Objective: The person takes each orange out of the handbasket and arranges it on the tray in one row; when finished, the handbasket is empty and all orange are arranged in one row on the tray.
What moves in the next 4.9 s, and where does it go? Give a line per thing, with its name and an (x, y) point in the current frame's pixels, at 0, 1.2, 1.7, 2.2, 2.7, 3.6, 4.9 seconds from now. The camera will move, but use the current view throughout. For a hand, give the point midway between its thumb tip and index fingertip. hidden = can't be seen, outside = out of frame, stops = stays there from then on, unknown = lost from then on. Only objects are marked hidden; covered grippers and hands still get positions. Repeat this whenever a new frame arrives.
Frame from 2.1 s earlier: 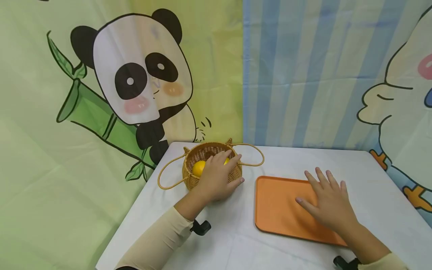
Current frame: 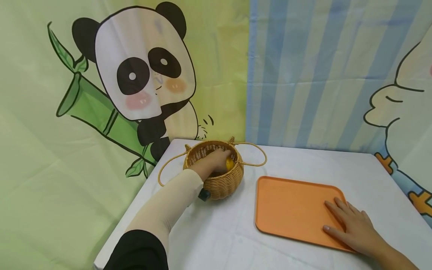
orange: (228, 164) (229, 163) (230, 161) (229, 158) (226, 157) (237, 143) (275, 151)
left hand: (228, 160) (230, 162) (231, 162) (232, 160) (228, 154) (239, 139) (277, 148)

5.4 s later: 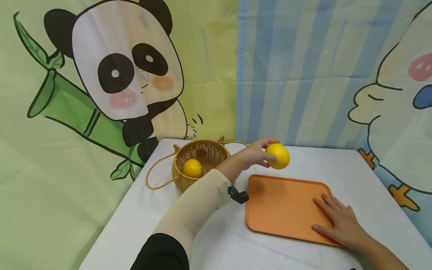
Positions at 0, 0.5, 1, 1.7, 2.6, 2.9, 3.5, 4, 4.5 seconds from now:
orange: (277, 156) (287, 168) (293, 181) (299, 187) (303, 186) stops
left hand: (279, 152) (290, 166) (295, 178) (301, 185) (304, 184) (307, 184) stops

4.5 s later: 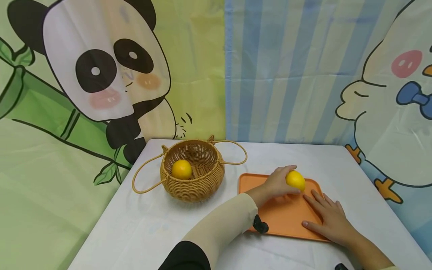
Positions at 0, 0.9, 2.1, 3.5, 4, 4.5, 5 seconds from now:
orange: (295, 182) (304, 184) (302, 185) (300, 182) stops

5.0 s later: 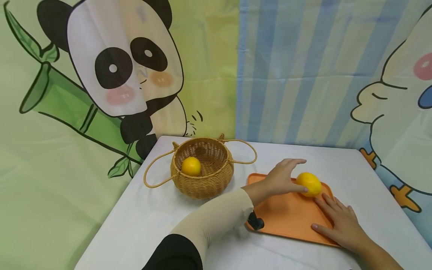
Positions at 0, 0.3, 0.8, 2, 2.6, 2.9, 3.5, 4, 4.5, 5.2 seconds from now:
left hand: (308, 176) (305, 174) (296, 169) (276, 157) (268, 154) (262, 152) (250, 150) (231, 144) (220, 149) (215, 155)

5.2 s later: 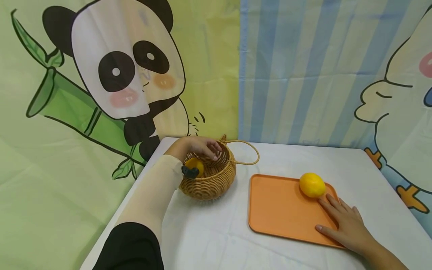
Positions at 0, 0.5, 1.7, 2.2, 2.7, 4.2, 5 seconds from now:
orange: (194, 167) (194, 167) (196, 165) (208, 166) (211, 164) (215, 164) (217, 160)
left hand: (217, 156) (215, 157) (209, 164) (212, 165) (214, 161) (217, 164) (218, 161)

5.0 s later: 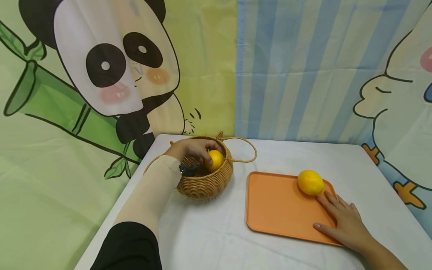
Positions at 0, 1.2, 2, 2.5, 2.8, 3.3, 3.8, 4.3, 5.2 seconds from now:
orange: (214, 160) (215, 150) (250, 149) (268, 159) (274, 165) (281, 179) (277, 188) (276, 190) (275, 186)
left hand: (215, 159) (215, 147) (249, 146) (268, 155) (273, 162) (281, 177) (279, 186) stops

